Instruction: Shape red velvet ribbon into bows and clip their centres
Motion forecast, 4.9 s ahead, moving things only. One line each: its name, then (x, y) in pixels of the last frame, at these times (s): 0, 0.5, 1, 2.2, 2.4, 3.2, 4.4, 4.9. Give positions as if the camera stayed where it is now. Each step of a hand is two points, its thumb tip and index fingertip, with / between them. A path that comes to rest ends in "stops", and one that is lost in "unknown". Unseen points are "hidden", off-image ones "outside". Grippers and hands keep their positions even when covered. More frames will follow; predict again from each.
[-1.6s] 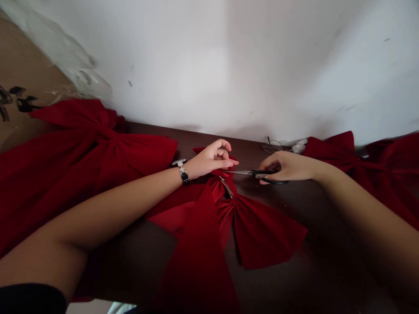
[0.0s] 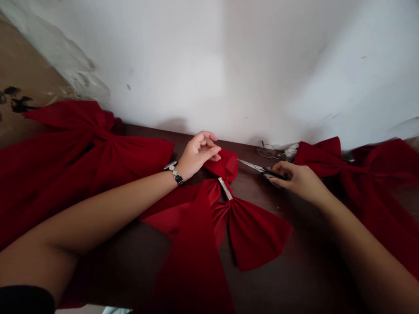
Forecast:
black-handled scissors: (264, 171) (256, 169) stops
red velvet bow with metal clip: (217, 202) (217, 202) (220, 197) (261, 186) (281, 183) (215, 186) (211, 191) (211, 192)
left hand: (220, 148)/(215, 142) (200, 128)/(196, 116) (204, 129)/(202, 125) (267, 253)/(265, 221) (267, 241)/(260, 192) (201, 199)/(220, 195) (214, 212)/(211, 199) (215, 211)/(211, 199)
right hand: (269, 179)/(272, 174) (261, 174)/(264, 175) (234, 189)/(235, 189) (262, 228)/(276, 232) (257, 231)/(263, 217) unknown

